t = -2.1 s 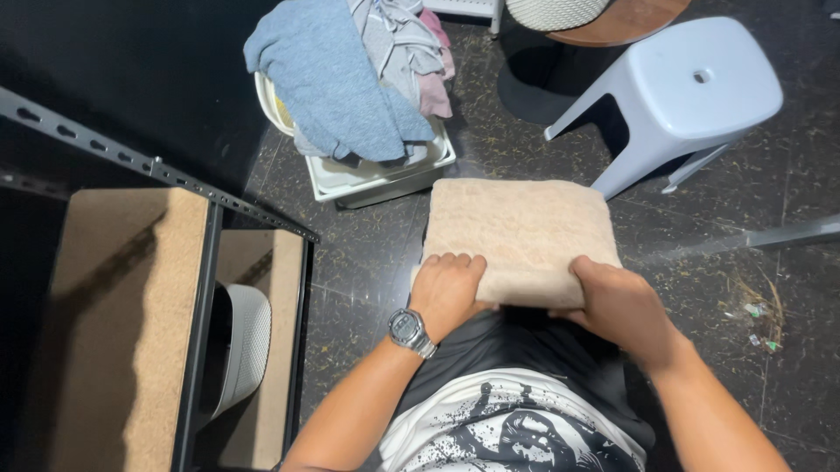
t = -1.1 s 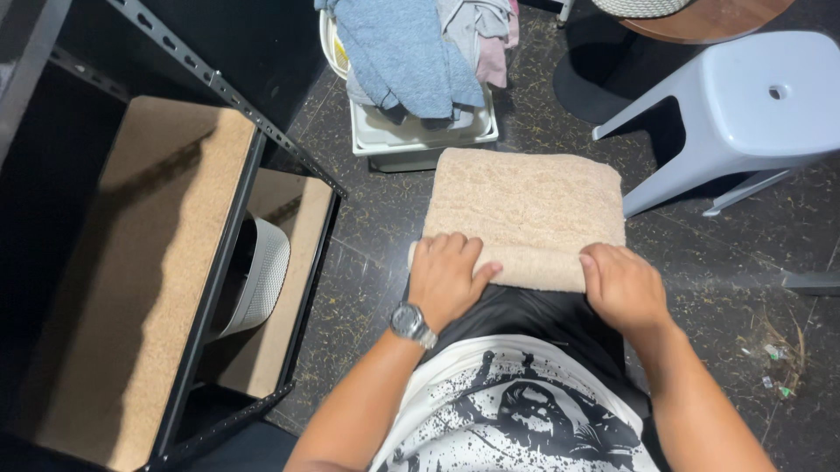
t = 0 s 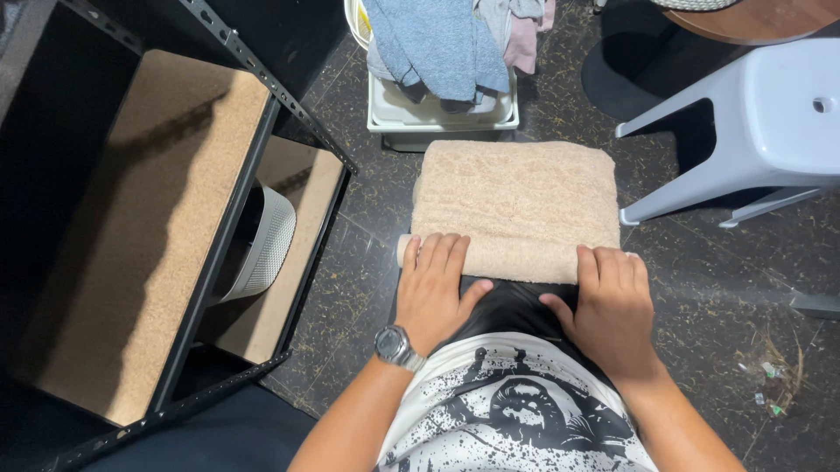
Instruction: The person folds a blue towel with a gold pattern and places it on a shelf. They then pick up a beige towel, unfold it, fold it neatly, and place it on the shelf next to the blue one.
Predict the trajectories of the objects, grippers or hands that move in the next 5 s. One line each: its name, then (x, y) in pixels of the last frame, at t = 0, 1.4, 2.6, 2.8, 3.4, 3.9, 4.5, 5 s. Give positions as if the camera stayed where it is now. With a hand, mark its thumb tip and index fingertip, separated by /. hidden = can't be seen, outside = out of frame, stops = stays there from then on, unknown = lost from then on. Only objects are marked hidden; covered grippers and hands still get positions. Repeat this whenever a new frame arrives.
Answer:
beige towel with brown embroidery: (516, 216) (508, 147) (502, 220) (495, 218) (485, 203) (485, 208) (489, 199) (487, 201)
left hand: (496, 291)/(468, 246) (466, 190)/(447, 138) (492, 311)/(463, 264) (487, 295)/(456, 253) (460, 236)/(437, 245) (476, 298)/(448, 251) (466, 257)/(453, 216) (455, 260)/(448, 219)
right hand: (540, 305)/(584, 253) (555, 192)/(596, 146) (534, 316)/(560, 263) (533, 303)/(555, 249) (530, 234)/(551, 221) (546, 301)/(552, 242) (502, 317)/(481, 255) unknown

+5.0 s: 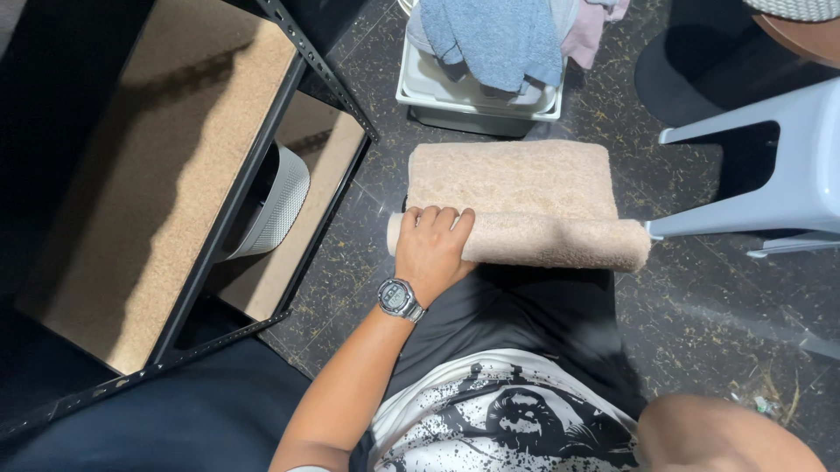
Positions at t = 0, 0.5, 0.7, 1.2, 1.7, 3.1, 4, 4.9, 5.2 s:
beige towel with brown embroidery: (514, 210) (494, 207) (484, 206) (477, 117) (481, 215) (481, 213) (483, 220) (493, 225) (493, 225)
left hand: (470, 265)/(470, 224) (459, 268)/(447, 229) (454, 269)/(444, 224) (420, 157)/(433, 103) (442, 284)/(451, 235) (469, 240)/(439, 246) (473, 310)/(449, 247) (478, 330)/(450, 269) (485, 299)/(481, 280)

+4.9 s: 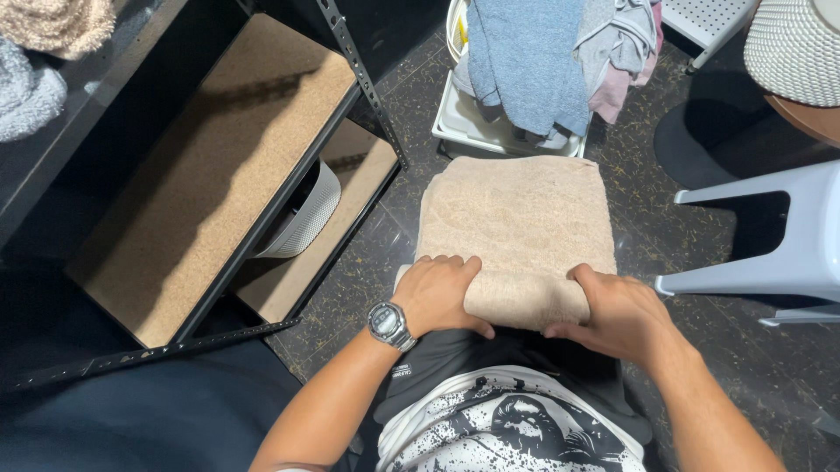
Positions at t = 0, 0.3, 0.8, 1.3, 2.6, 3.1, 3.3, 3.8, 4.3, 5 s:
beige towel with brown embroidery: (516, 249) (516, 250) (518, 253) (522, 255) (509, 248) (504, 227) (504, 228) (505, 235) (504, 226) (502, 217)
left hand: (493, 343)/(472, 285) (502, 316)/(499, 298) (529, 332)/(556, 286) (547, 299)/(563, 283) (470, 335)/(464, 273) (477, 258)/(443, 249) (473, 250)/(445, 247) (471, 272)/(457, 246) (476, 252)/(445, 236) (468, 216)/(440, 213)
right hand: (553, 343)/(578, 296) (555, 328)/(580, 296) (603, 220)/(605, 222) (611, 168)/(609, 172) (546, 341)/(551, 277) (541, 274)/(561, 250) (534, 257)/(554, 251) (546, 279)/(564, 247) (544, 250)/(570, 234) (549, 234)/(553, 226)

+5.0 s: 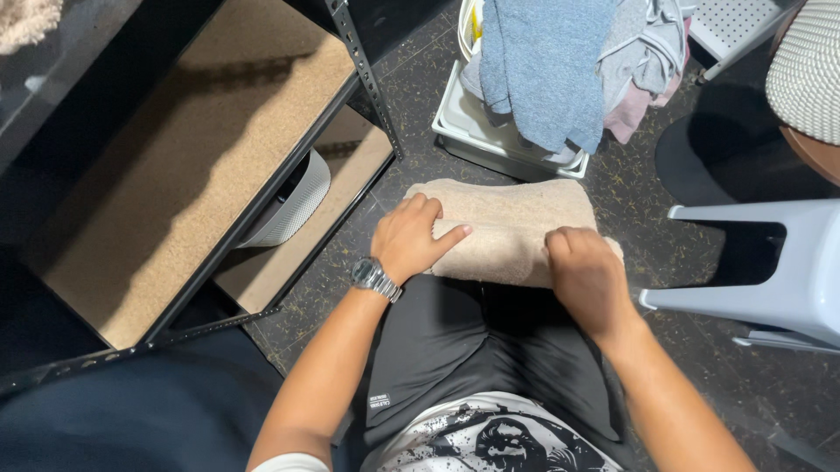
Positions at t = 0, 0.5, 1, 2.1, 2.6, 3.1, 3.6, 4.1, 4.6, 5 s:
beige towel with brown embroidery: (503, 239) (502, 239) (504, 161) (504, 258) (503, 241) (497, 234) (481, 242) (482, 268) (468, 259) (468, 224)
left hand: (469, 238)/(438, 229) (457, 302)/(452, 222) (427, 185)/(442, 135) (498, 326)/(487, 252) (513, 248)/(483, 243) (498, 232)/(469, 239) (446, 289)/(455, 234) (454, 321)/(440, 304) (455, 291)/(438, 270) (453, 278)/(433, 233)
right hand: (550, 259)/(555, 251) (538, 289)/(550, 226) (571, 204)/(569, 137) (533, 312)/(551, 259) (532, 264)/(560, 244) (527, 237)/(553, 234) (534, 294)/(529, 239) (524, 332)/(534, 267) (495, 304)/(494, 284) (503, 287)/(486, 247)

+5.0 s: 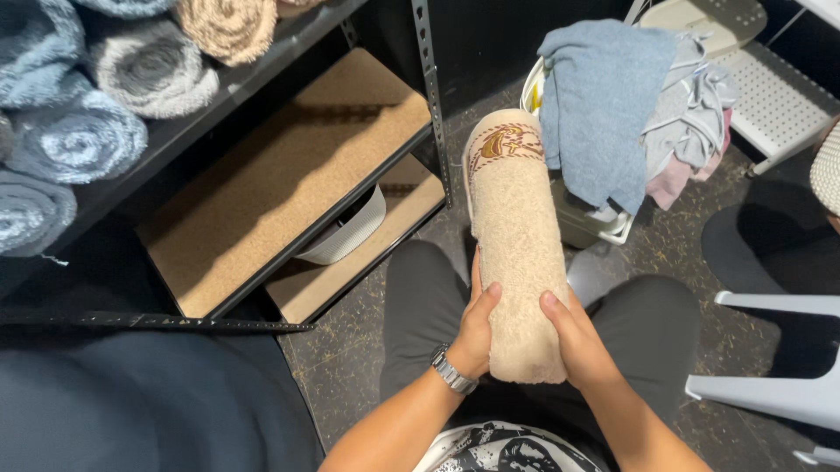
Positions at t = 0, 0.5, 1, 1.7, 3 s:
beige towel with brown embroidery: (518, 246) (526, 251) (511, 239) (459, 206) outside
left hand: (499, 290)/(484, 255) (540, 336)/(488, 253) (486, 294)/(463, 240) (293, 57)/(400, 53) outside
right hand: (546, 299)/(531, 271) (576, 309)/(529, 299) (542, 344)/(534, 290) (504, 342)/(542, 242) outside

